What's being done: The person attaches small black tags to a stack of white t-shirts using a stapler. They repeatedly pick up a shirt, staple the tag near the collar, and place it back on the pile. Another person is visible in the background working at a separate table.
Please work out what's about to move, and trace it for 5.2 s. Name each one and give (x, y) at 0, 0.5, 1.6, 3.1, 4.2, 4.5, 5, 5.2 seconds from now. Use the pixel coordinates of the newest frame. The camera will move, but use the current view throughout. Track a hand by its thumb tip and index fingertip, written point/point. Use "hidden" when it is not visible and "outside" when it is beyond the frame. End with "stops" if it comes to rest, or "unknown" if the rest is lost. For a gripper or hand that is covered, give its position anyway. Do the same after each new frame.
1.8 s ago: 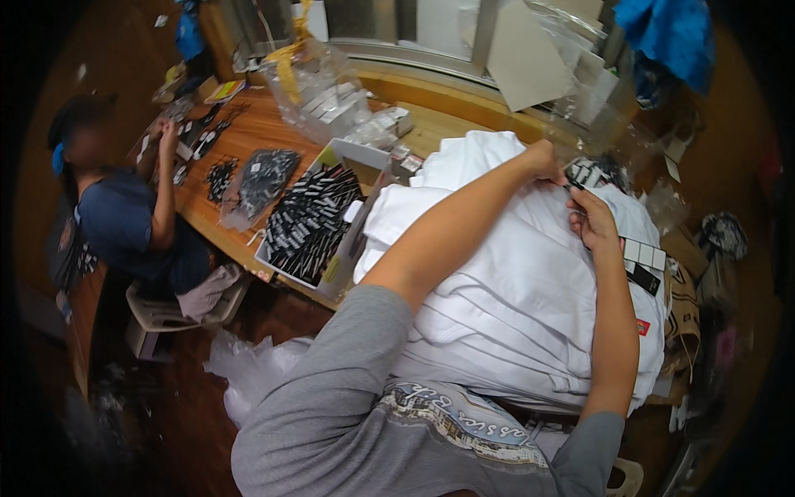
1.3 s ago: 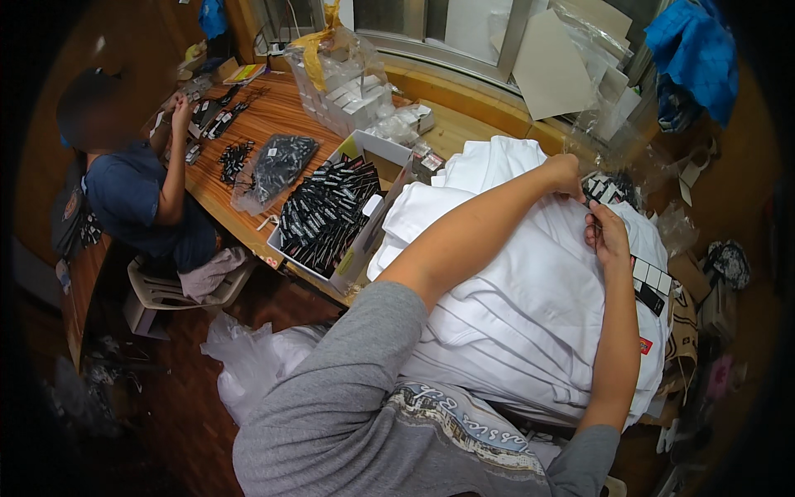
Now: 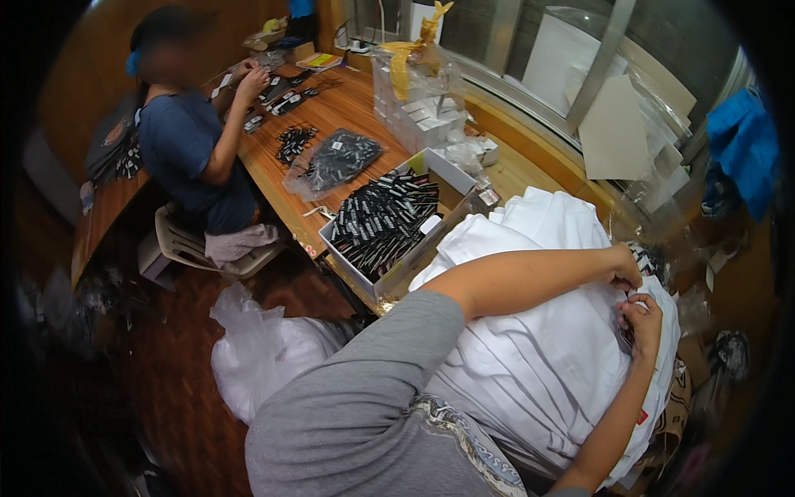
white t-shirt: (596, 304) (596, 304) (596, 304) (575, 290) (587, 287) (590, 287) (562, 310) (561, 323)
left hand: (638, 285)/(636, 283) (625, 279)/(624, 275) (624, 284)/(626, 278) (518, 187)/(521, 181) (535, 181)/(534, 164) (542, 170)/(533, 158) (546, 307)/(571, 281) (530, 277)/(547, 268)
right hand: (625, 307)/(628, 299) (620, 302)/(626, 290) (619, 301)/(627, 290) (667, 328)/(672, 332) (703, 336)/(705, 334) (706, 349)/(706, 345) (664, 415)/(656, 413) (668, 410)/(673, 406)

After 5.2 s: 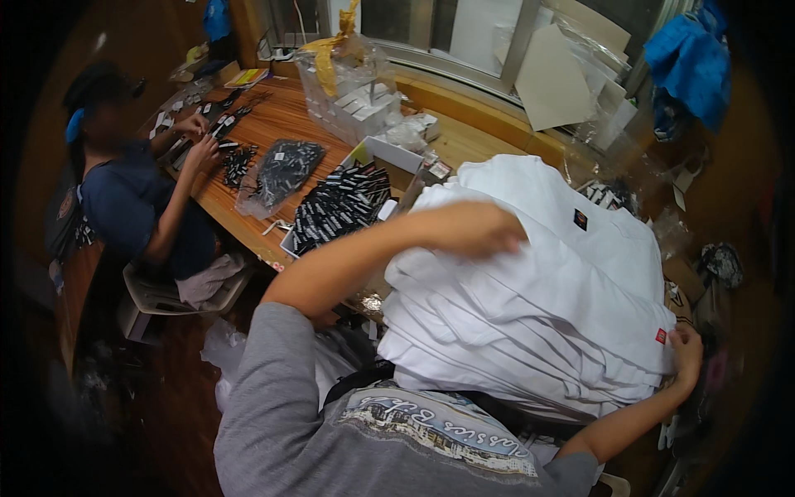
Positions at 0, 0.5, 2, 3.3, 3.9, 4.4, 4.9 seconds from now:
black and white hang tag set: hidden hidden (590, 197) (629, 255) stops
left hand: (499, 237)/(513, 224) (362, 168)/(355, 157) (592, 204)/(591, 202) (567, 207)/(566, 201) stops
right hand: (674, 330)/(677, 325) (599, 260)/(603, 239) (628, 234)/(631, 217) (595, 214)/(595, 211) (580, 212)/(580, 216) (585, 215)/(584, 212) (593, 210)/(592, 210)

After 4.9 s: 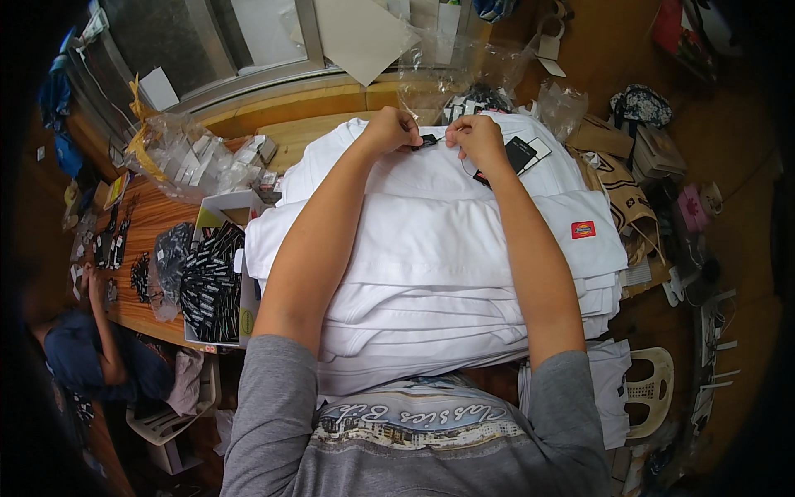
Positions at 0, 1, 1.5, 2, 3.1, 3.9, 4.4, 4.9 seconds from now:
black and white hang tag set: (519, 155) (513, 162) (515, 162) (489, 178) (478, 172) (482, 175) (480, 178) (480, 169)
left hand: (418, 142)/(417, 139) (422, 137)/(421, 137) (411, 138)/(413, 137) (400, 110)/(400, 113) (442, 142)/(445, 131) (444, 157)/(445, 130) (445, 164)/(445, 132) (204, 164)/(211, 162)
right hand: (449, 135)/(449, 135) (430, 146)/(428, 147) (437, 140)/(441, 144) (471, 133)/(472, 134) unknown

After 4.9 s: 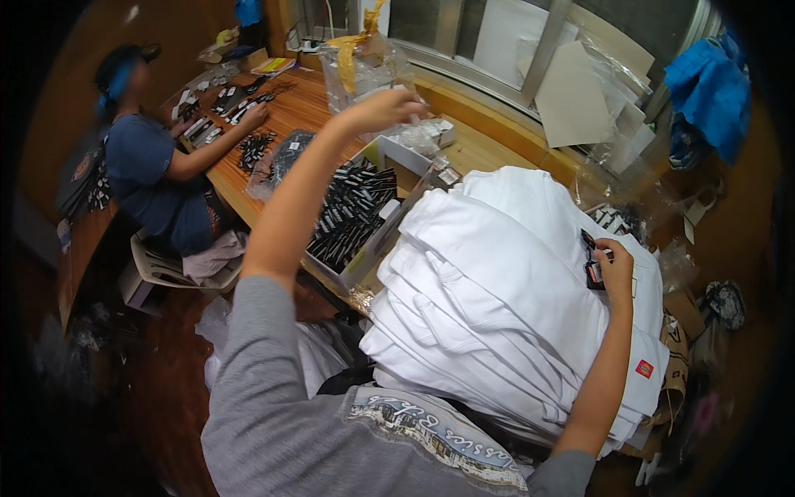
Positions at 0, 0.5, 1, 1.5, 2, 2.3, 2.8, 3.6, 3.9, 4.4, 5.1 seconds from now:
black and white hang tag set: (598, 275) (605, 277) (607, 272) (610, 272) (606, 273) (604, 272) (598, 270) (602, 276) (602, 276) (618, 305) hidden
white t-shirt: (569, 248) (569, 248) (569, 248) (569, 248) (569, 248) (569, 248) (569, 248) (554, 245) (564, 247) (588, 254) (580, 314)
left hand: (418, 112)/(419, 115) (310, 188)/(327, 203) (286, 163)/(289, 166) (276, 158)/(284, 155) (278, 164)/(284, 155) (279, 163)/(281, 155) (289, 167)/(284, 148) (481, 179)/(481, 172) (479, 173)/(479, 152) (436, 164)/(434, 153) (557, 381)/(612, 334)
right hand: (597, 253)/(598, 243) (600, 251)/(599, 247) (601, 253)/(602, 251) (602, 254)/(603, 251) (599, 255)/(600, 251) (597, 255)/(598, 250) (602, 257)/(603, 250) (656, 283)/(657, 282) (666, 278)/(670, 275) (691, 339)/(699, 309) (663, 353)/(661, 349)

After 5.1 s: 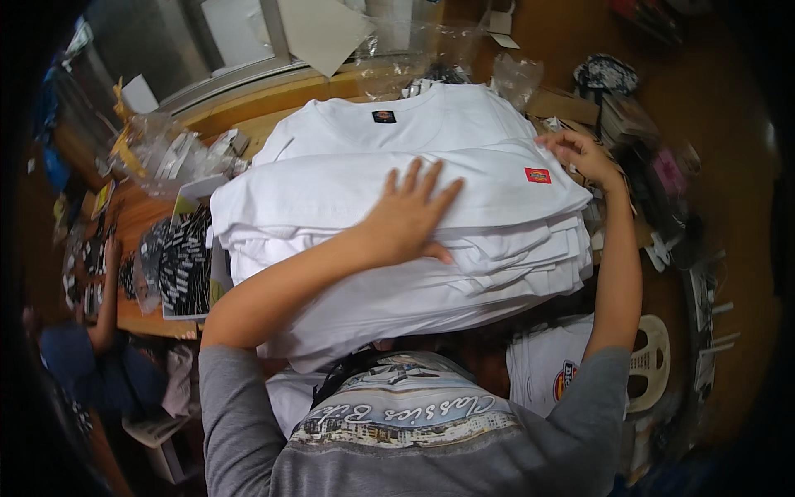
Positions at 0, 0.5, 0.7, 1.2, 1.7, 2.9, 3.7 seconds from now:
white t-shirt: (404, 186) (407, 207) (407, 207) (407, 207) (407, 207) (407, 207) hidden
bundle of white t-shirts: (410, 267) (410, 267) (410, 267) (410, 267) (410, 267) (410, 267) (474, 181)
left hand: (445, 258)/(458, 178) (525, 274)/(560, 219) (525, 264)/(555, 212) (527, 248)/(548, 217) unknown
right hand: (553, 154)/(548, 151) (518, 137)/(502, 136) (516, 133)/(499, 133) (519, 136)/(503, 134) (522, 136)/(506, 135) (520, 136)/(503, 135) (560, 101)/(509, 107)

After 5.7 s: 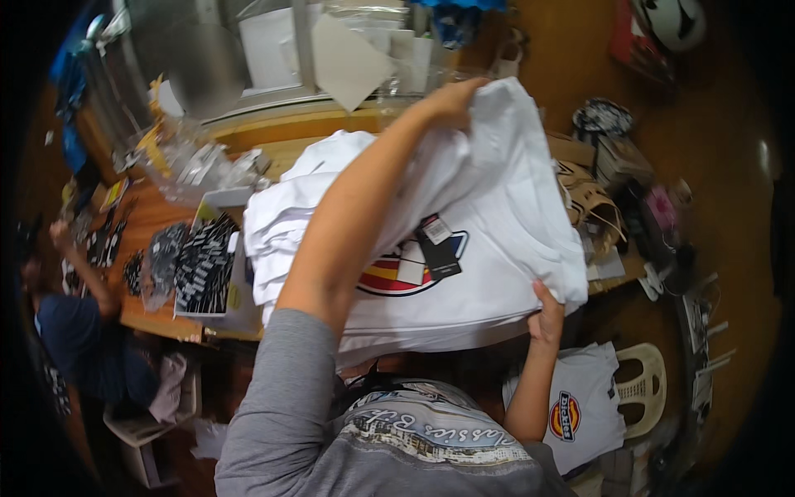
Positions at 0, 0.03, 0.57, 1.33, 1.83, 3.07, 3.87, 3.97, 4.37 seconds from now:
bundle of white t-shirts: (429, 217) (431, 213) (405, 188) (582, 340) (627, 385) (573, 412) hidden hidden hidden
left hand: (463, 129)/(485, 83) (464, 129)/(488, 86) (504, 178)/(471, 86) unknown
right hand: (535, 284)/(546, 266) (535, 285)/(545, 267) (513, 121)/(511, 108) unknown

